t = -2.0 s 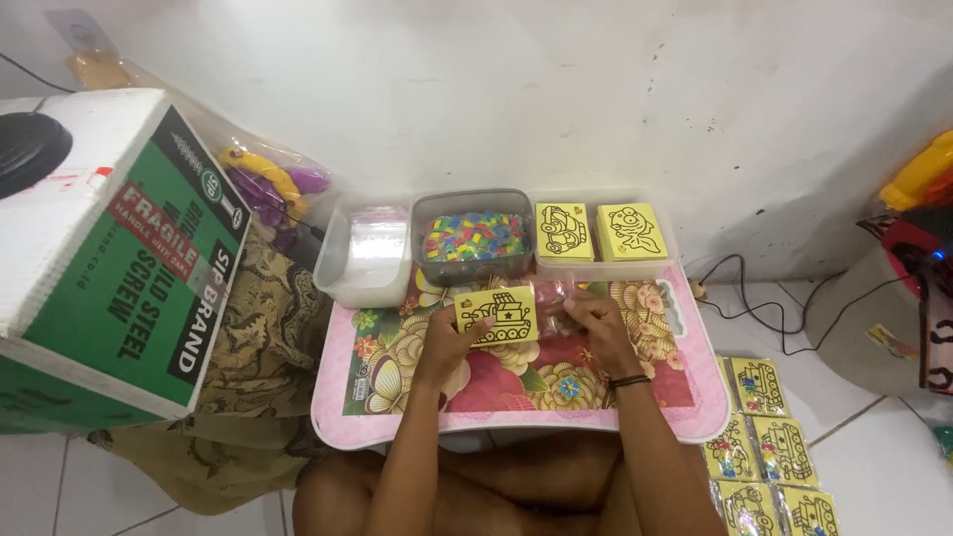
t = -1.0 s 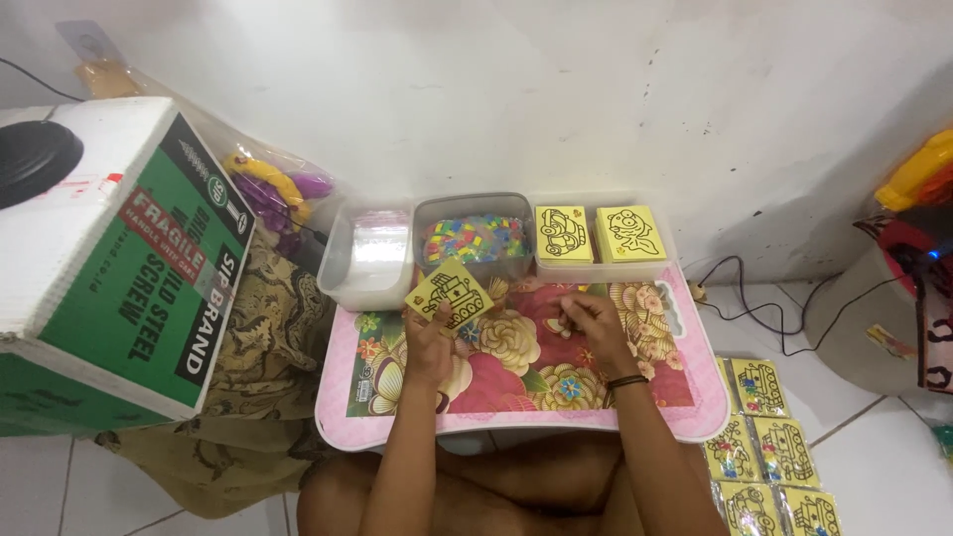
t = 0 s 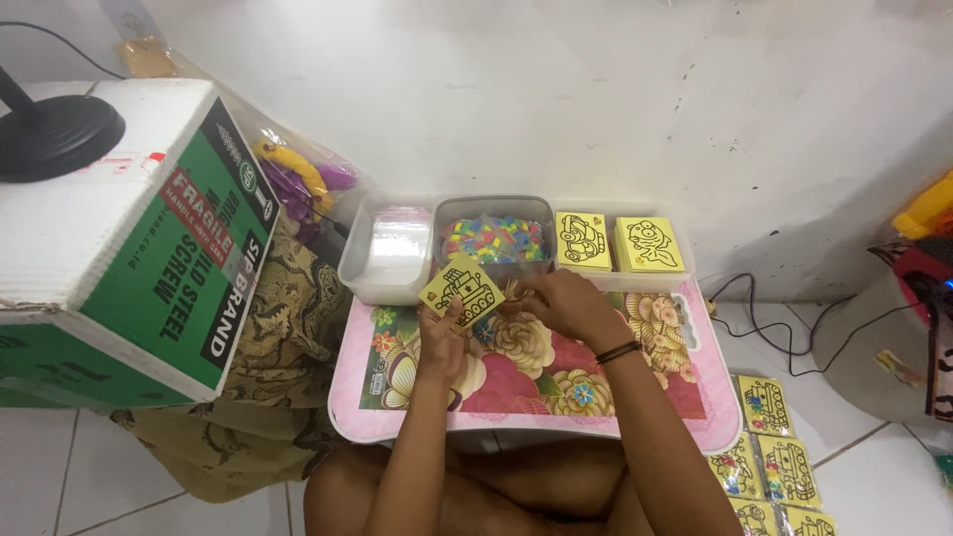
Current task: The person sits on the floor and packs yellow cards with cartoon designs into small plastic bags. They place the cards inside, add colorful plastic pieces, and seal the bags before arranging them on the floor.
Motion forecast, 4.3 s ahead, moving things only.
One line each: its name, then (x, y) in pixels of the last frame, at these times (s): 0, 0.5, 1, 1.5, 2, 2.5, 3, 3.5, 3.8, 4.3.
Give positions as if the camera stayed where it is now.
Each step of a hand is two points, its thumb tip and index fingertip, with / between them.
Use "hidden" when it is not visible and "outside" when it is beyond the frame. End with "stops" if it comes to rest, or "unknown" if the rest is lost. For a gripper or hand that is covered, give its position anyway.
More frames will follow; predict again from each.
yellow card with tank drawing: (462, 290) (463, 293) (479, 298) (483, 299) (488, 301) (487, 302) (487, 303) (489, 303) stops
small clear plastic bag: (515, 274) (513, 271) (529, 281) (533, 283) (541, 288) (542, 291) (543, 293) (544, 294) (547, 297) (552, 301)
thin wooden toothpick: (517, 289) (548, 276) (569, 298) (570, 300) (574, 302) (578, 303) stops
left hand: (456, 301)/(454, 285) (460, 303)/(458, 285) (472, 308)/(470, 293) (477, 304)/(476, 296) (481, 305)/(479, 302) (483, 304)/(480, 306) (483, 304)/(480, 303) (482, 305)/(483, 303) (483, 307)/(481, 305) (490, 312)/(489, 310)
right hand: (530, 300)/(522, 296) (558, 283)/(553, 274) (576, 314)/(577, 308) (572, 312)/(575, 307) (580, 313)/(579, 307) (587, 314)/(595, 289) (578, 308)/(580, 302) (592, 301)/(594, 301) (583, 308)/(583, 305) (588, 305)/(585, 302)

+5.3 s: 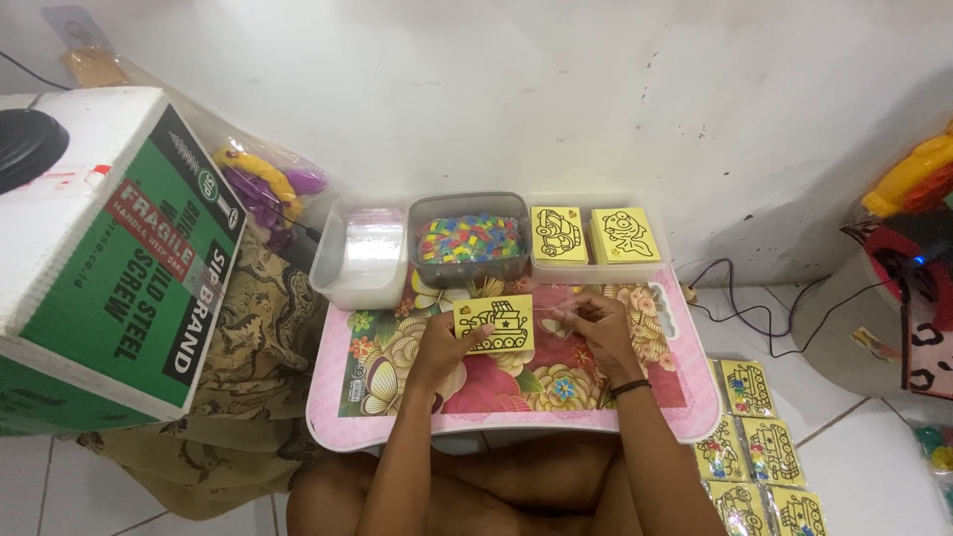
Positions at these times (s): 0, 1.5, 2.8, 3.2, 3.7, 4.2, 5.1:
right hand: (555, 315)/(560, 305) (542, 327)/(544, 318) (532, 337)/(522, 328) (576, 292)/(567, 287) (559, 245)/(540, 238) (492, 245)/(490, 246) (562, 237)/(573, 230)

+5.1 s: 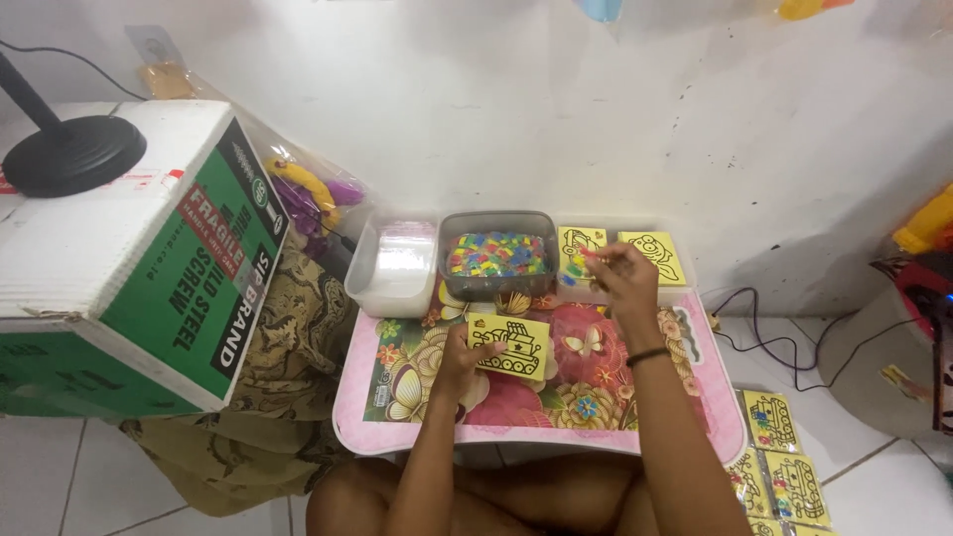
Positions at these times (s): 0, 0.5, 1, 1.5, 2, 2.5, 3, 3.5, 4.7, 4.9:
yellow card with tank drawing: (508, 345) (507, 337) (509, 334) (513, 334) (521, 341) (521, 343) (529, 352) (530, 358) stops
small clear plastic bag: (570, 342) (568, 330) (569, 329) (572, 324) (577, 335) (573, 340) (571, 352) (565, 359) (557, 360) (556, 359)
small bunch of colorful plastic pieces: (578, 266) (585, 327) (574, 324) (564, 321) (547, 329) (527, 338) stops
left hand: (504, 346)/(497, 342) (503, 341)/(499, 334) (501, 338)/(501, 332) (508, 339)/(508, 335) (519, 347)/(518, 344) (517, 348)/(518, 342) (520, 352)/(517, 356) (517, 342)/(514, 365) (526, 344)/(507, 373) (528, 340)/(503, 373)
right hand: (590, 258)/(601, 252) (608, 318)/(604, 310) (594, 322)/(596, 316) (590, 322)/(596, 320) (566, 328)/(573, 328) (552, 341)/(564, 337) (554, 353)/(559, 342) (549, 347)/(552, 344) (541, 358)/(551, 352) (545, 355)/(549, 354)

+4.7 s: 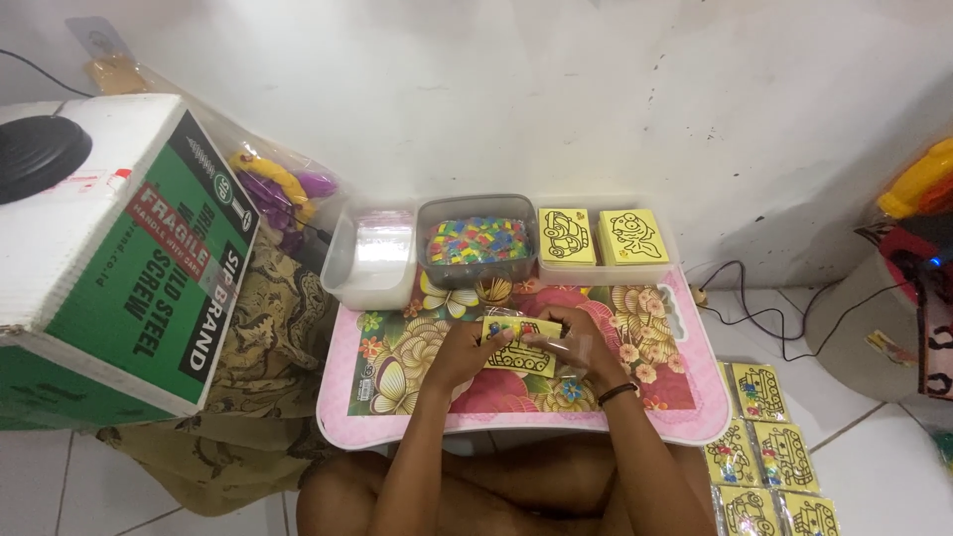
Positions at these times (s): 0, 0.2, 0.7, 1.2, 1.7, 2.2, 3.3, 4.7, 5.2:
yellow card with tank drawing: (520, 345) (518, 343) (524, 347) (507, 309) (506, 336) (503, 335) (506, 337) (522, 352) (530, 360)
small clear plastic bag: (539, 344) (537, 343) (539, 347) (507, 317) (505, 325) (503, 325) (506, 327) (520, 342) (528, 351)
small bunch of colorful plastic pieces: (511, 331) (509, 330) (513, 337) (492, 327) (497, 359) (493, 359) (494, 361) (510, 373) (519, 380)
left hand: (507, 330)/(489, 360) (509, 326)/(485, 360) (504, 326)/(511, 321) (492, 327)/(480, 321) (513, 332)/(498, 345) (501, 334)/(486, 308) (500, 343)/(500, 323) (487, 323)/(474, 316) (496, 331)/(495, 323)
right hand: (523, 343)/(533, 337) (526, 340)/(531, 338) (527, 340)/(534, 338) (545, 325)/(530, 318) (531, 344)/(534, 347) (523, 349)/(525, 338) (536, 329)/(553, 270) (545, 325)/(548, 330) (546, 328)/(553, 333)

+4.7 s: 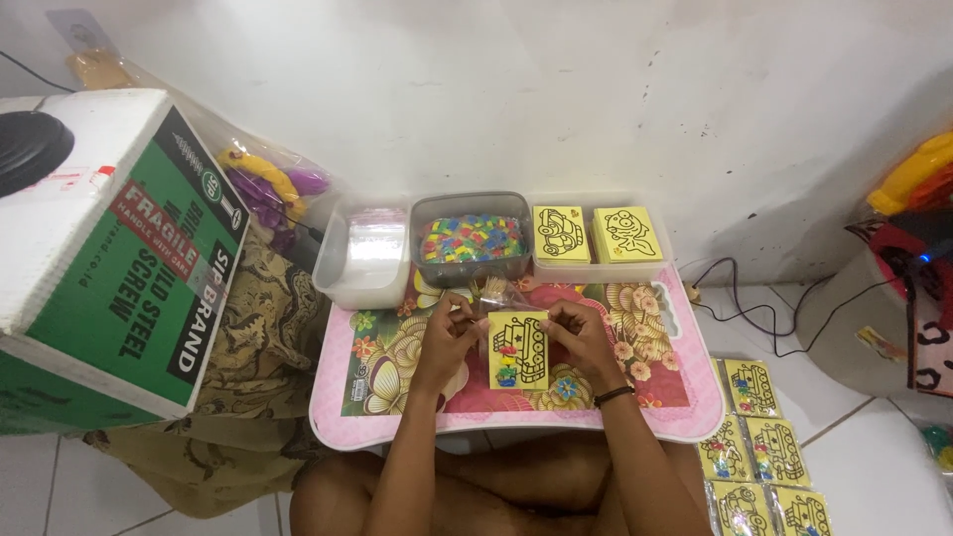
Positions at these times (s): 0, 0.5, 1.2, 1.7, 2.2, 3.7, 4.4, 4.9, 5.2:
yellow card with tank drawing: (518, 350) (526, 357) (528, 359) (524, 354) (525, 348) (524, 338) (577, 344) (817, 400) (884, 453)
small clear plastic bag: (517, 339) (525, 348) (526, 350) (524, 354) (525, 348) (524, 338) (577, 344) (817, 400) (884, 453)
small bunch of colorful plastic pieces: (506, 371) (516, 378) (517, 380) (516, 376) (516, 372) (513, 359) (568, 365) (798, 421) (861, 471)
left hand: (483, 320)/(470, 314) (493, 329)/(491, 320) (492, 323)/(495, 336) (485, 317)/(488, 332) (489, 317)/(493, 331) (499, 320)/(497, 335) (490, 312)/(495, 333) (505, 314)/(507, 329) (513, 310)/(513, 328)
right hand: (542, 322)/(544, 327) (542, 325)/(550, 330) (540, 330)/(552, 335) (540, 326)/(546, 330) (543, 317)/(554, 325) (539, 315)/(545, 319) (598, 321)/(599, 326) (864, 396)/(855, 390) (936, 447)/(923, 442)

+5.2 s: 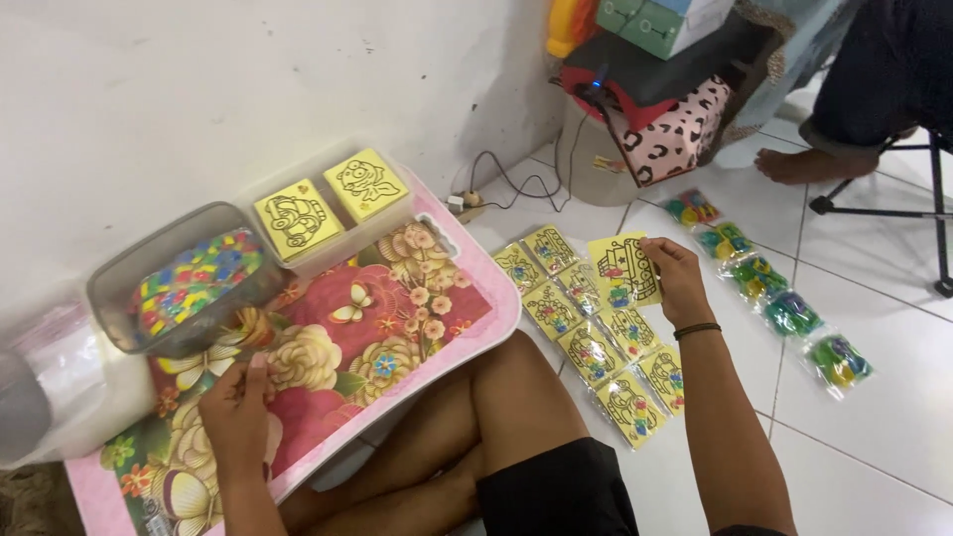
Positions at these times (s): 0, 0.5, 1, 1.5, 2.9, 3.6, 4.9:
yellow card with tank drawing: (624, 270) (615, 284) (600, 286) (552, 305) (535, 302) (534, 302) hidden
small clear plastic bag: (624, 270) (615, 284) (600, 286) (552, 305) (535, 302) (534, 302) hidden
small bunch of colorful plastic pieces: (618, 293) (610, 305) (597, 305) (558, 322) hidden hidden hidden
left hand: (258, 361)/(275, 375) (243, 377)/(260, 390) (234, 385)/(252, 397) (230, 385)/(250, 395) (219, 381)/(237, 392) (222, 380)/(243, 391) (189, 385)/(221, 402)
right hand: (647, 245)/(640, 246) (634, 263)/(628, 262) (619, 265)/(622, 272) (552, 279)/(561, 286) (527, 308)/(529, 307) (534, 310)/(529, 309) (270, 334)/(271, 334)

